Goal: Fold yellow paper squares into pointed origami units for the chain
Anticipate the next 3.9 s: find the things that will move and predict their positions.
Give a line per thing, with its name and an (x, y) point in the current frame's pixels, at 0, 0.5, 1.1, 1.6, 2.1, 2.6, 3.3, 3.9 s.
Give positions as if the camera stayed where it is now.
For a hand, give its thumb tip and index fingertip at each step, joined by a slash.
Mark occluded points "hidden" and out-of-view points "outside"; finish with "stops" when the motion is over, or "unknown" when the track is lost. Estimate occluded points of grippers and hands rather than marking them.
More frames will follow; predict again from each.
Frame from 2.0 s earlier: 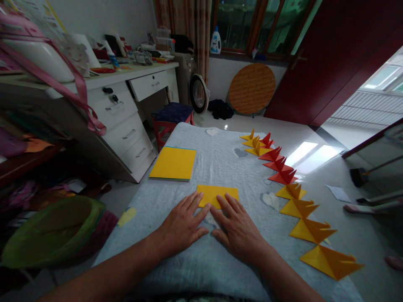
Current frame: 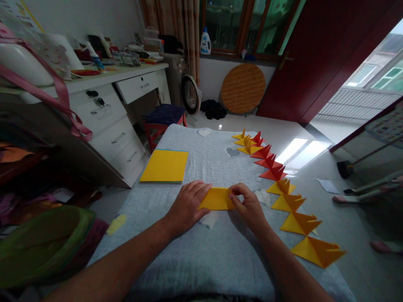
left hand: (208, 207)/(213, 186) (203, 197)/(206, 201) (201, 201)/(207, 201) (202, 211)/(211, 208) (205, 206)/(210, 208) (202, 201)/(203, 205) (202, 212)/(209, 212) (197, 197)/(201, 189)
right hand: (232, 195)/(229, 195) (226, 212)/(222, 189) (239, 199)/(235, 203) (236, 210)/(224, 204) (237, 207)/(228, 204) (233, 202)/(231, 205) (225, 223)/(213, 212) (232, 199)/(232, 188)

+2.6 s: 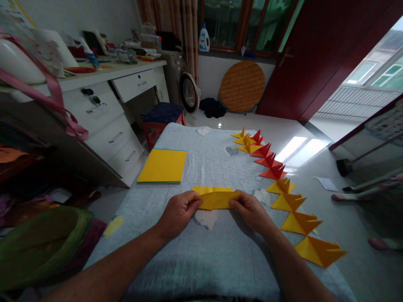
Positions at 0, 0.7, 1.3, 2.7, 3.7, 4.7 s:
left hand: (201, 201)/(202, 205) (201, 213)/(208, 212) (195, 197)/(200, 189) stops
right hand: (232, 202)/(230, 205) (225, 223)/(212, 212) (232, 199)/(231, 188) (231, 198)/(230, 196) stops

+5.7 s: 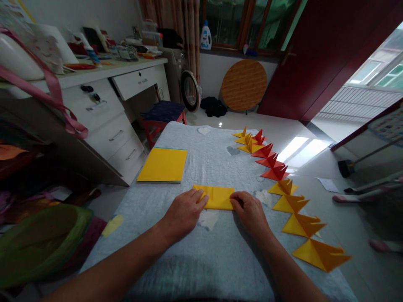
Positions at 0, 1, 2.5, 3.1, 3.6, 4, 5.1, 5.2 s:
yellow paper square: (214, 198) (214, 197) (213, 196) (213, 198) (214, 198) (213, 198) (214, 191) (217, 188)
left hand: (200, 206)/(207, 199) (213, 224)/(216, 201) (210, 231)/(213, 204) (196, 234)/(195, 210) (194, 231)/(194, 210) (194, 229)/(190, 210) (203, 205)/(194, 173) (201, 202)/(201, 184)
right hand: (234, 200)/(230, 200) (234, 200)/(230, 199) (221, 214)/(212, 201) (219, 219)/(203, 206) (242, 225)/(227, 209) (254, 226)/(239, 211) (240, 189)/(237, 191) (242, 189)/(238, 190)

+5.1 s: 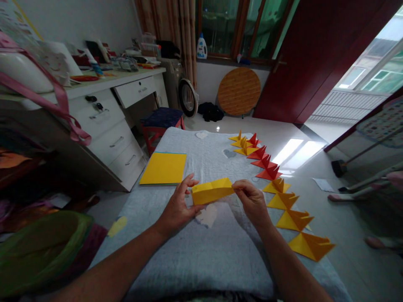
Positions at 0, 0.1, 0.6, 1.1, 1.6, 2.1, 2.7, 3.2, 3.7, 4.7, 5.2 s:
left hand: (202, 204)/(193, 175) (200, 202)/(200, 185) (198, 198)/(199, 185) (197, 199)/(201, 186) (199, 197)/(206, 187) (196, 197)/(200, 182) (198, 195)/(203, 181) (197, 189)/(200, 176) (200, 191)/(202, 181) (191, 204)/(192, 206) (184, 199)/(186, 201)
right hand: (236, 188)/(233, 190) (237, 188)/(234, 189) (235, 192)/(238, 194) (230, 199)/(226, 195) (225, 204)/(219, 206) (218, 206)/(215, 205) (223, 221)/(206, 209) (220, 224)/(201, 210) (221, 218)/(204, 204) (216, 209)/(213, 213) (220, 201)/(222, 207)

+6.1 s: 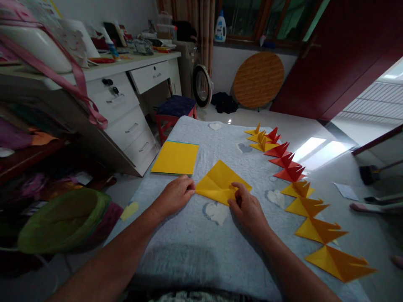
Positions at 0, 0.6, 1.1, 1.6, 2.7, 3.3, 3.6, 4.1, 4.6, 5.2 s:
left hand: (193, 191)/(194, 194) (193, 189)/(193, 193) (192, 188)/(193, 193) (190, 188)/(192, 192) (219, 221)/(220, 204) (218, 227)/(212, 200) (216, 230)/(210, 199) (201, 218)/(196, 192) (214, 229)/(216, 202) (216, 230)/(217, 201)
right hand: (233, 200)/(230, 186) (234, 198)/(232, 189) (233, 199)/(230, 189) (231, 197)/(226, 200) (232, 197)/(226, 197) (232, 197)/(226, 197) (232, 197)/(226, 197) (232, 197)/(226, 197) (232, 197)/(227, 197) (235, 197)/(234, 192)

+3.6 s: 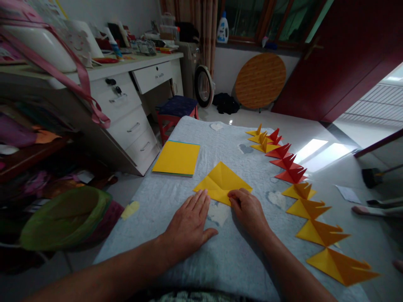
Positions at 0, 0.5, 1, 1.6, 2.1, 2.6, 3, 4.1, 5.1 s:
yellow paper square: (222, 185) (222, 185) (222, 184) (221, 184) (221, 184) (221, 183) (222, 183) (223, 182) (230, 185)
left hand: (217, 230)/(211, 199) (202, 218)/(196, 192) (215, 230)/(217, 202) (216, 230)/(218, 201) (219, 227)/(219, 200) (219, 226)/(218, 201) (212, 218)/(210, 199) (205, 205)/(205, 193) (211, 192)/(219, 193)
right hand: (233, 198)/(227, 197) (233, 198)/(227, 198) (232, 198)/(227, 197) (235, 197)/(234, 192) (236, 197)/(235, 193) (224, 211)/(221, 203) (215, 216)/(213, 199) (236, 202)/(241, 195) (247, 201)/(238, 194)

